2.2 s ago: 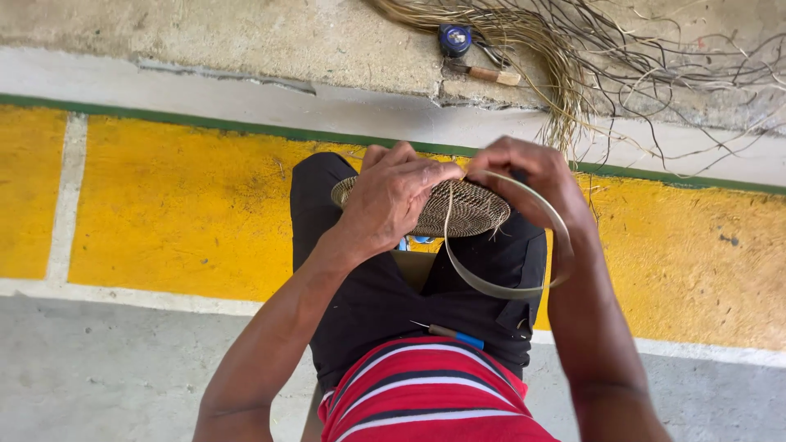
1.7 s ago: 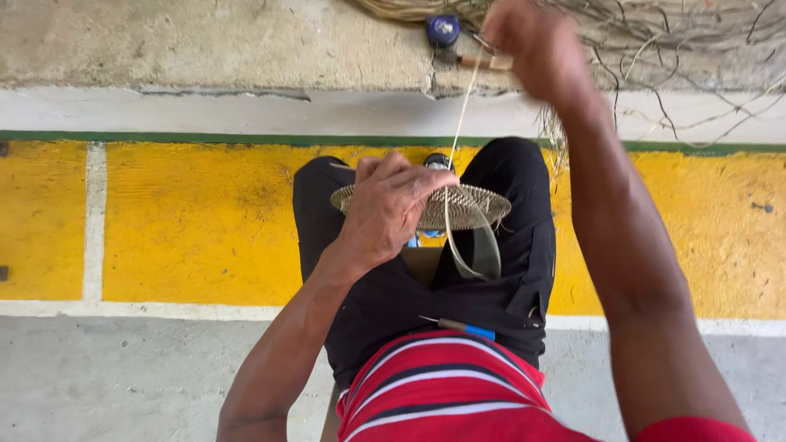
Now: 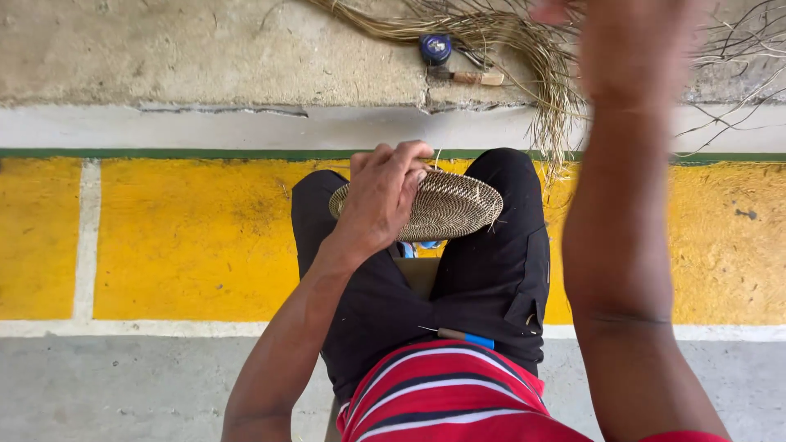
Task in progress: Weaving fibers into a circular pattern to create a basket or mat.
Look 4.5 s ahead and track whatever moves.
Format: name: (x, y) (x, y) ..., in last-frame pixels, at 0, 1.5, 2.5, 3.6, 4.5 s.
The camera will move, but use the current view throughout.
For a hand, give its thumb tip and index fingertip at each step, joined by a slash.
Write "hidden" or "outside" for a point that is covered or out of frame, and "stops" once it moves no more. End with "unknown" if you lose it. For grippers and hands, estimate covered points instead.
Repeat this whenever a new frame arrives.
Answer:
pale weaving fiber strand: hidden (484, 198) (502, 54) (461, 307) (492, 301)
left hand: (420, 177)/(431, 159) (438, 163)/(431, 177) (422, 176)/(428, 158) (428, 210)/(435, 195) (427, 208)/(448, 191)

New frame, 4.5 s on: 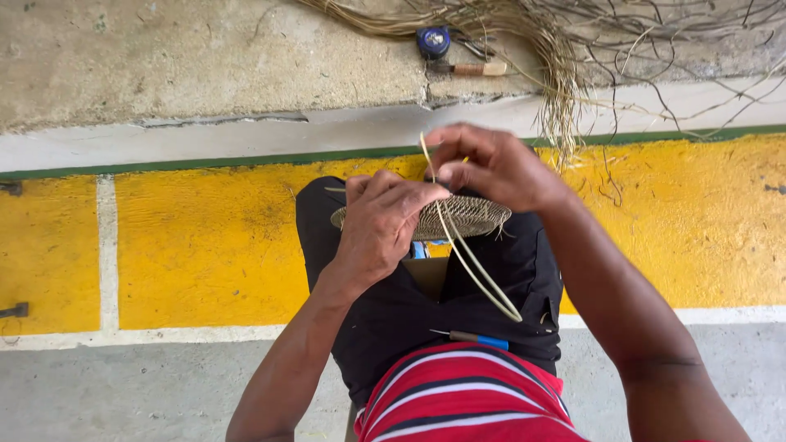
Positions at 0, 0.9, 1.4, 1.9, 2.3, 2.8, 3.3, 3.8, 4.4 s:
round woven fiber mat: (421, 217) (431, 213) (432, 207) (430, 209) (425, 209) (421, 210) (418, 214) (425, 226) (418, 236)
pale weaving fiber strand: (497, 298) (451, 220) (452, 152) (453, 51) (471, 58) (508, 31) (515, 52) (526, 326) (476, 257)
left hand: (425, 207)/(444, 189) (431, 196)/(451, 181) (427, 189)/(442, 177) (422, 177)/(437, 162) (419, 178)/(434, 154) (419, 185)/(437, 157) (419, 189)/(436, 159) (420, 219)/(447, 200) (426, 235)/(448, 207)

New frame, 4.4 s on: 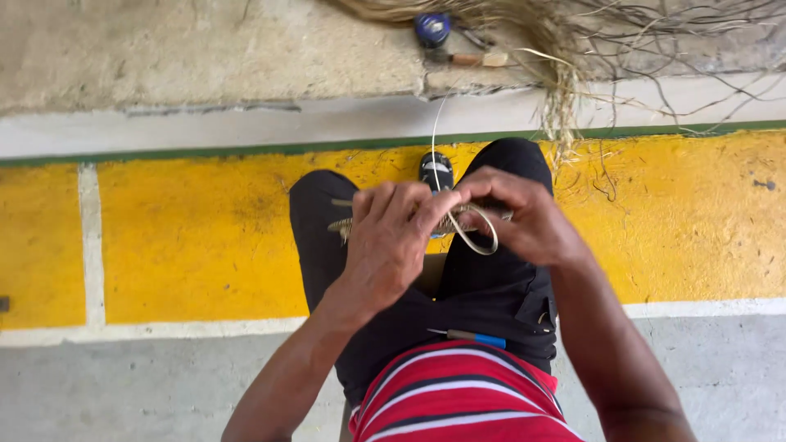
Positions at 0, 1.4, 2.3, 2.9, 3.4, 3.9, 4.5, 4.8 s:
round woven fiber mat: (421, 222) (415, 212) (427, 198) (431, 202) (431, 207) (423, 207) stops
pale weaving fiber strand: (479, 246) (476, 221) (460, 195) (453, 147) (408, 59) (517, 35) (571, 6) (575, 4)
left hand: (429, 222)/(454, 193) (438, 191)/(445, 178) (441, 173)/(461, 158) (446, 174)/(464, 162) (437, 173)/(458, 161) (431, 165)/(447, 153) (432, 168)/(450, 149) (433, 172)/(452, 151)
right hand: (464, 224)/(457, 202) (463, 197)/(458, 182) (463, 146)/(457, 131) (459, 111)/(447, 101) (446, 68)/(457, 90) (607, 41)/(649, 28) (505, 165)/(516, 154) (507, 161)/(523, 151)

